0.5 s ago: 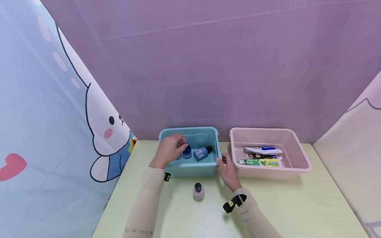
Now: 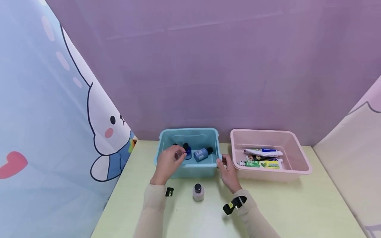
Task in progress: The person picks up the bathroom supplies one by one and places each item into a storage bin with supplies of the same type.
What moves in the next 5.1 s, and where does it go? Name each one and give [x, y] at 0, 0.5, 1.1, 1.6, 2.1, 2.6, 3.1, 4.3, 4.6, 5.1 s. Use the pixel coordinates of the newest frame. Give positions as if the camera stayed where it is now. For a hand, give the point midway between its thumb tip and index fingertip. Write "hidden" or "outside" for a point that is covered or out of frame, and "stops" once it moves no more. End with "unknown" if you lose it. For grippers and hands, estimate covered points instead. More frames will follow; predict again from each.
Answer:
pale pink bottle with black cap: [198, 193] [198, 193] [198, 193] [199, 193] [199, 193] [199, 192] [198, 193] [189, 181] [188, 180] [187, 177]
left hand: [184, 154] [184, 166] [192, 181] [198, 185] [200, 188] [200, 189] [198, 188] [188, 175] [187, 174] [185, 170]

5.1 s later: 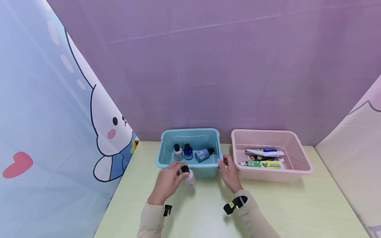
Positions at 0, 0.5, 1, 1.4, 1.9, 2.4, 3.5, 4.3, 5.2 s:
pale pink bottle with black cap: [189, 177] [188, 173] [186, 170] [185, 167] [185, 163] [184, 156] stops
left hand: [187, 170] [186, 167] [185, 162] [183, 158] [183, 154] [182, 148] [183, 146] [184, 147] [183, 150]

